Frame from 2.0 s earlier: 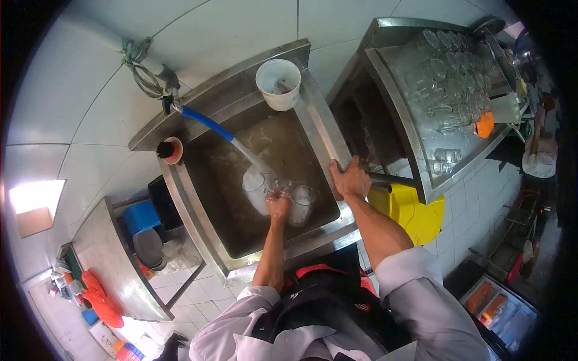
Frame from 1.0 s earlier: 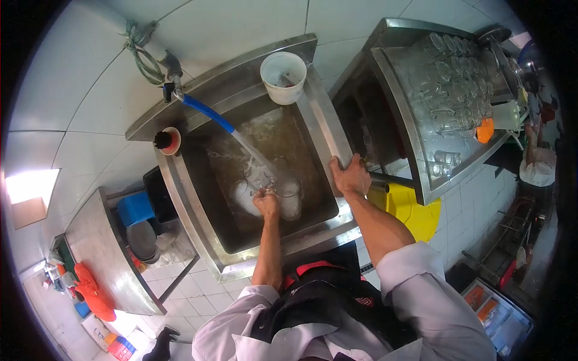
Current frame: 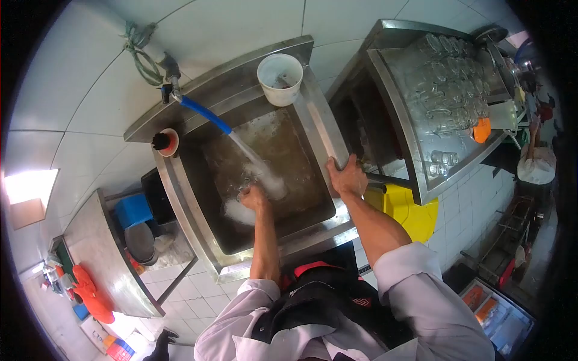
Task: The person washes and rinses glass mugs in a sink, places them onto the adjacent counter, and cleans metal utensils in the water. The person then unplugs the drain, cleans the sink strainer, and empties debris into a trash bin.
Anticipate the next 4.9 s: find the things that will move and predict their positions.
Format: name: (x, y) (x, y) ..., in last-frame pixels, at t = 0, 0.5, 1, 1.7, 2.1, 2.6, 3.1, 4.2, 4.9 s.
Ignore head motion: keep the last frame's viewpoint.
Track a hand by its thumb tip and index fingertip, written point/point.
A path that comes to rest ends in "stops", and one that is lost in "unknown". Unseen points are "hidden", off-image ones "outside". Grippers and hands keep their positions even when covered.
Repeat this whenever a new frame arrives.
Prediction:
bunch of glass mugs: (254, 191) (252, 187) (256, 192) (258, 195) (260, 191) (259, 193) (256, 190) (273, 183) (276, 190)
left hand: (252, 184)/(253, 187) (244, 178)/(245, 180) (249, 183)/(248, 185) (261, 184)/(263, 184) (263, 187)/(265, 188) (261, 189)/(263, 188) (191, 225)/(175, 225) (175, 216)/(183, 225) (175, 217)/(183, 226)
right hand: (332, 160)/(351, 160) (333, 160)/(352, 160) (333, 159)/(352, 159) (254, 208)/(259, 191) (257, 206)/(265, 197) (253, 203)/(261, 199) (252, 196)/(264, 192) (268, 184)/(272, 189) (270, 181)/(275, 190)

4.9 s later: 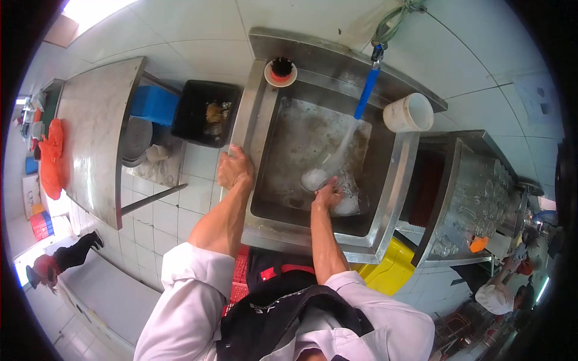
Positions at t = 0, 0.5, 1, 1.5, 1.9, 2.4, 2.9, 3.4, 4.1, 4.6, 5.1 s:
bunch of glass mugs: (332, 186) (348, 169) (345, 168) (327, 171) (304, 168) (310, 163) (302, 173) (315, 175) (309, 168) (311, 167) (318, 168)
right hand: (334, 175)/(330, 185) (345, 166)/(343, 175) (340, 173)/(341, 178) (328, 174)/(326, 182) (308, 171)/(304, 172) (318, 170)/(309, 170) (309, 171)/(308, 175) (312, 185)/(317, 183) (308, 179)/(310, 174) (309, 176)/(310, 174) (316, 176)/(319, 181)

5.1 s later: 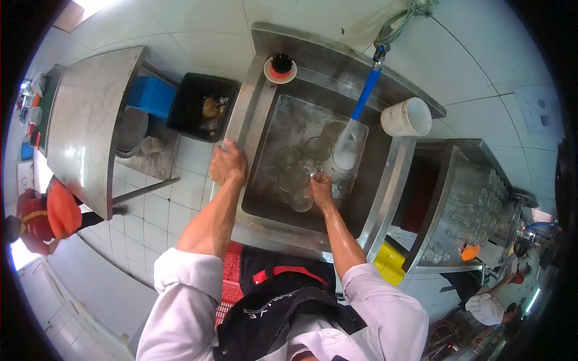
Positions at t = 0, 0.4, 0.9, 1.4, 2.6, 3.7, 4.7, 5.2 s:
bunch of glass mugs: (312, 168) (329, 174) (331, 173) (322, 170) (345, 179) (339, 175) (312, 190) (352, 203)
right hand: (310, 176)/(313, 181) (324, 181)/(326, 184) (330, 178)/(331, 181) (315, 179)/(321, 175) (337, 176)/(337, 183) (339, 172)/(336, 177) (317, 186)/(316, 192) (342, 200)/(345, 202)

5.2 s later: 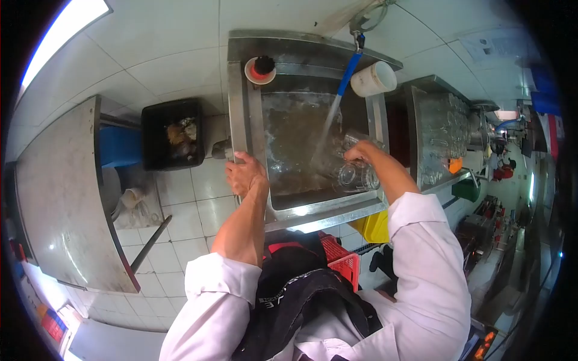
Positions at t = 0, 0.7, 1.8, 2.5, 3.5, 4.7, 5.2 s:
bunch of glass mugs: (356, 162) (345, 165) (320, 150) (307, 144) (333, 151) (316, 155) (312, 150)
left hand: (236, 153)/(234, 166) (247, 146)/(239, 159) (242, 154)/(235, 167) (244, 152)/(235, 165) (239, 153)/(230, 165) (243, 153)/(230, 164) (372, 48)/(357, 41)
right hand: (347, 163)/(350, 164) (337, 169)/(337, 165) (313, 156)/(313, 157) (298, 153)/(299, 149) (330, 147)/(333, 151) (314, 155)/(311, 154) (312, 153)/(311, 151)

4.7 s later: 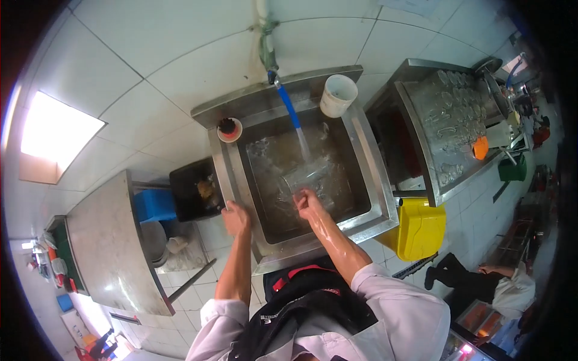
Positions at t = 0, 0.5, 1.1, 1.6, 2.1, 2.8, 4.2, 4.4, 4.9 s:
bunch of glass mugs: (305, 188) (284, 187) (292, 193) (303, 192) (323, 197) (346, 183) (367, 184) (380, 194) (418, 205)
left hand: (228, 200)/(225, 210) (277, 80)/(264, 80) (265, 79)/(267, 71) (267, 181)/(280, 187) (284, 199)/(307, 197) (315, 198)/(332, 187) (341, 154)/(321, 149) (463, 164)/(462, 156) (460, 179)/(465, 165)
right hand: (303, 188)/(301, 187) (285, 189)/(281, 188) (290, 200)/(285, 199) (305, 215)/(291, 201) (330, 214)/(320, 205) (348, 192)/(342, 194) (363, 187)/(363, 192) (369, 192)/(369, 199) (412, 199)/(413, 207)

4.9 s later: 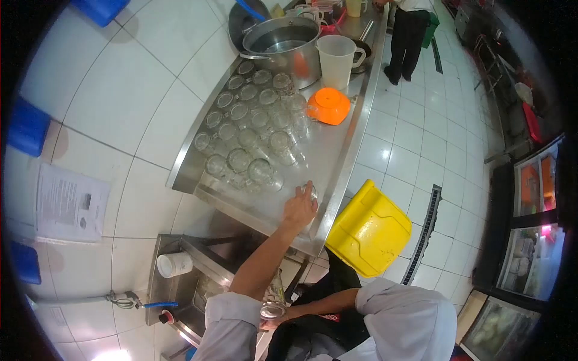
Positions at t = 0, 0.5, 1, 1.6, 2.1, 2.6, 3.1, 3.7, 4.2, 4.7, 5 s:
bunch of glass mugs: (271, 296) (296, 274) (288, 245) (285, 222) (285, 206) (283, 197) (285, 194) (290, 192) stops
pair of small glasses: (310, 194) (319, 153) (323, 144) stops
left hand: (315, 203)/(308, 181) (324, 159)/(325, 144) (341, 159)/(330, 136) (252, 228)/(262, 222) (256, 214)/(260, 212) (256, 203)/(258, 212) (303, 224)/(254, 219) (312, 224)/(264, 223) (308, 227)/(261, 222) (309, 223)/(263, 222) (313, 220)/(266, 220)
right hand: (251, 306)/(259, 309) (273, 285)/(282, 287) (279, 251)/(284, 254) (289, 214)/(288, 213) (290, 200)/(288, 201) (289, 193)/(288, 193) (289, 187)/(282, 196) (299, 185)/(299, 188) (306, 188)/(302, 183) (298, 175)/(295, 187) (311, 171)/(312, 189)

